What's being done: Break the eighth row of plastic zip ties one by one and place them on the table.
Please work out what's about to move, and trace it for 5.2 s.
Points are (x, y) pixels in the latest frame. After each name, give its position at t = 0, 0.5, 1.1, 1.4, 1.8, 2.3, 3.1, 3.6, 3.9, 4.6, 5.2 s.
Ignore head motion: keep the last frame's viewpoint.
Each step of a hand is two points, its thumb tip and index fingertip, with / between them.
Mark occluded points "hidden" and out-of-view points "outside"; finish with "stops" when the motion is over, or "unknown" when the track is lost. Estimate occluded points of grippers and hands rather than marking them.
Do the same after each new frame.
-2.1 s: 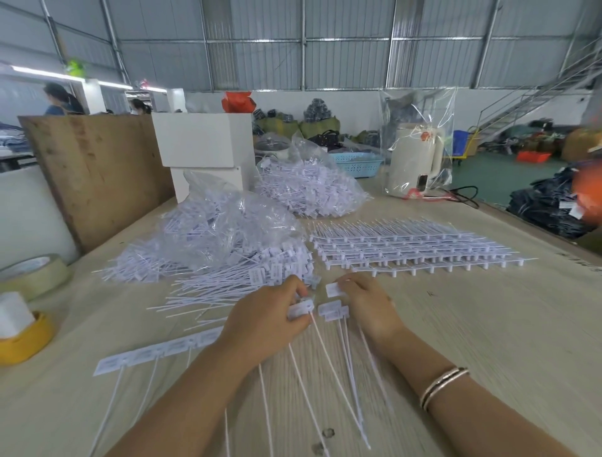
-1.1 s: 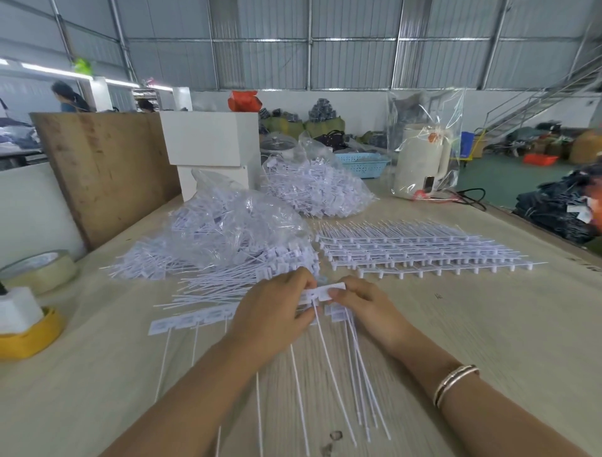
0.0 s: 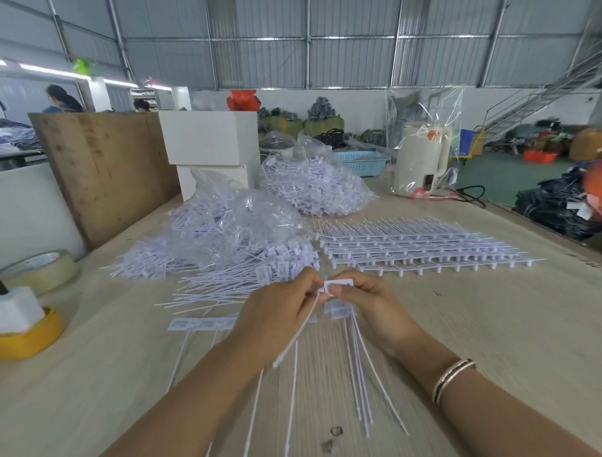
row of white plastic zip ties: (235, 323) (234, 318) (306, 302) (305, 303) (309, 299) (313, 296) (320, 293) (304, 296) (309, 298) (313, 298) (315, 292)
left hand: (325, 291)/(321, 283) (325, 304)/(318, 278) (313, 307)/(324, 279) (316, 302)/(311, 292) (311, 299)/(311, 288) (319, 295)/(310, 293) (333, 287)/(321, 285) (316, 297)/(308, 288) (316, 300)/(314, 267) (316, 299)/(316, 289) (320, 293)/(317, 292)
right hand: (328, 287)/(321, 290) (327, 296)/(323, 283) (332, 287)/(333, 296) (316, 297)/(316, 306) (316, 293)/(315, 293) (319, 287)/(318, 294) (332, 278)/(327, 287) (324, 292)/(317, 295) (321, 283)/(315, 289) (320, 294)/(320, 295) (322, 286)/(320, 293)

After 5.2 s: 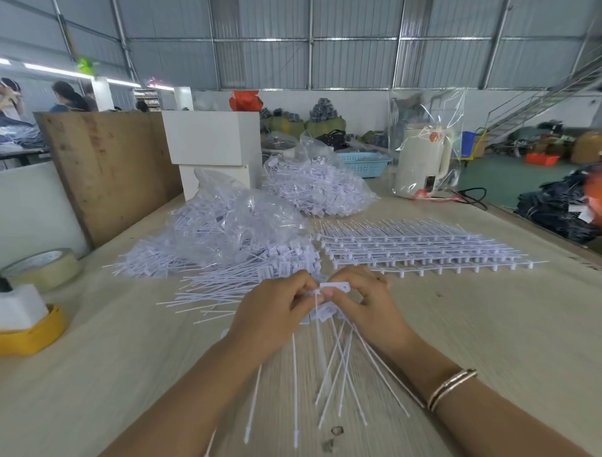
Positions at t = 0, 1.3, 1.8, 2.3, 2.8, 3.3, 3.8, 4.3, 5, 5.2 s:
row of white plastic zip ties: (315, 293) (314, 298) (317, 296) (307, 291) (311, 298) (316, 291) (313, 297) (315, 293) (300, 292) (306, 296)
left hand: (320, 294)/(317, 293) (314, 302)/(314, 291) (318, 299)/(315, 298) (316, 293)/(313, 290) (319, 303)/(320, 281) (314, 301)/(321, 278) (317, 299)/(322, 284) (318, 295)/(323, 288) (309, 298)/(316, 281) (313, 301)/(316, 271)
right hand: (322, 287)/(320, 294) (335, 280)/(337, 295) (320, 292)/(319, 298) (340, 275)/(339, 282) (325, 283)/(323, 286) (337, 280)/(336, 292) (322, 294)/(317, 292) (322, 288)/(317, 291) (332, 291)/(334, 284) (335, 283)/(330, 275)

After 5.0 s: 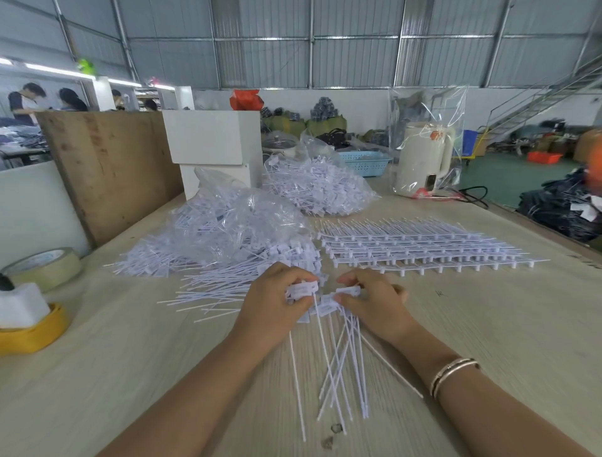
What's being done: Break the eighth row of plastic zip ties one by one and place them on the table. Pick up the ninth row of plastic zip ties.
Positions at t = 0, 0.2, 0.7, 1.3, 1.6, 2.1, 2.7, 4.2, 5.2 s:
row of white plastic zip ties: (301, 291) (308, 295) (319, 292) (319, 298) (321, 297) (313, 288) hidden hidden hidden
bunch of loose white zip ties: (346, 330) (346, 330) (346, 330) (346, 330) (346, 330) (346, 330) (346, 330) (276, 252) hidden
left hand: (311, 297)/(317, 280) (314, 300)/(317, 270) (310, 304)/(320, 282) (317, 301)/(320, 295) (332, 309)/(323, 321) (315, 293)/(326, 277) (317, 286)/(301, 297) (253, 260)/(267, 232) (357, 280)/(363, 273)
right hand: (333, 290)/(335, 283) (336, 282)/(331, 274) (331, 282)/(333, 292) (315, 295)/(320, 296) (320, 291)/(323, 298) (340, 272)/(339, 283) (367, 292)/(385, 319) (394, 256)/(376, 283) (408, 251)/(383, 278)

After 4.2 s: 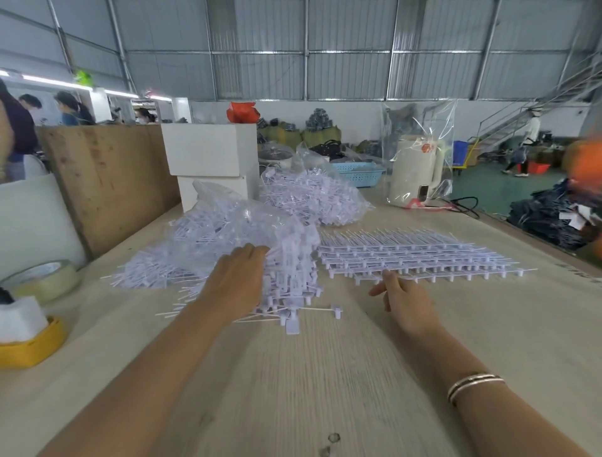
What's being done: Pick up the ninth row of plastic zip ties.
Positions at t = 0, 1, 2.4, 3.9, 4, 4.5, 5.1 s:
row of white plastic zip ties: (435, 275) (435, 275) (430, 272) (441, 281) (435, 301) (444, 293) (521, 336)
left hand: (251, 272)/(265, 243) (352, 290)/(359, 283) (365, 256)/(360, 271) (366, 258)/(371, 259) (369, 264)/(379, 256) (376, 262)/(388, 256) (358, 256)/(365, 257)
right hand: (388, 266)/(371, 293) (402, 262)/(378, 288) (402, 264)/(397, 269) (433, 279)/(446, 298) (421, 299)/(428, 324) (481, 282)/(463, 294) (513, 303)/(505, 275)

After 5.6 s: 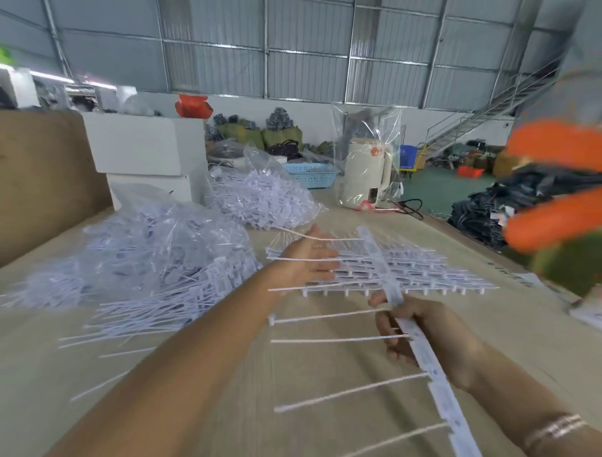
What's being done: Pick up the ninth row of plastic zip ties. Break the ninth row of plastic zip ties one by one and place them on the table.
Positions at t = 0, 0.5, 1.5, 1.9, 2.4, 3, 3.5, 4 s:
row of white plastic zip ties: (406, 320) (354, 317) (361, 344) (369, 346) (371, 346) (361, 347) (370, 344) (359, 344)
single white zip tie: hidden hidden hidden (223, 332) (222, 363) (215, 384) stops
left hand: (323, 228)/(339, 244) (274, 246)/(302, 268) (247, 310)/(244, 334) (238, 303)/(238, 326) (245, 305)/(247, 335) (257, 312)/(253, 342) (261, 321)/(243, 346) (265, 322)/(248, 344)
right hand: (387, 319)/(370, 316) (339, 300)/(353, 328) (245, 333)/(245, 340) (250, 322)/(266, 335) (272, 334)/(262, 330) (255, 337)/(255, 351) (266, 315)/(258, 328) (272, 336)/(250, 302)

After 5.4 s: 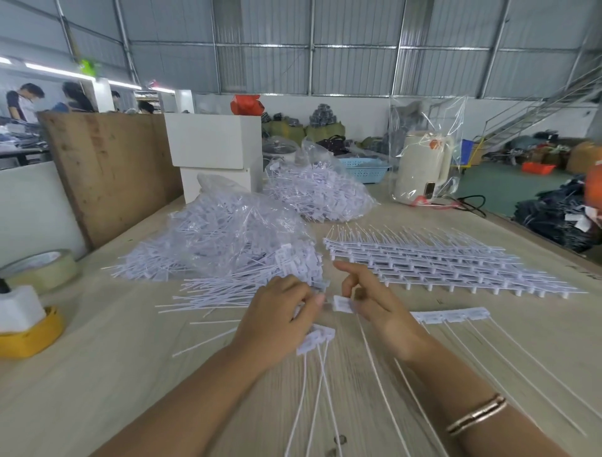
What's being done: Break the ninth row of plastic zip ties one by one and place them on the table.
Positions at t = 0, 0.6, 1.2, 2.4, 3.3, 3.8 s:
row of white plastic zip ties: (416, 318) (394, 315) (392, 308) (373, 319) (370, 301) (371, 311)
left hand: (325, 295)/(313, 312) (320, 296)/(313, 318) (322, 282)/(329, 312) (329, 300)/(310, 324) (336, 286)/(346, 307) (338, 310)/(324, 310)
right hand: (350, 299)/(330, 266) (328, 313)/(342, 323) (329, 298)/(328, 310) (328, 324)/(336, 333) (334, 297)/(338, 310) (359, 309)/(334, 289)

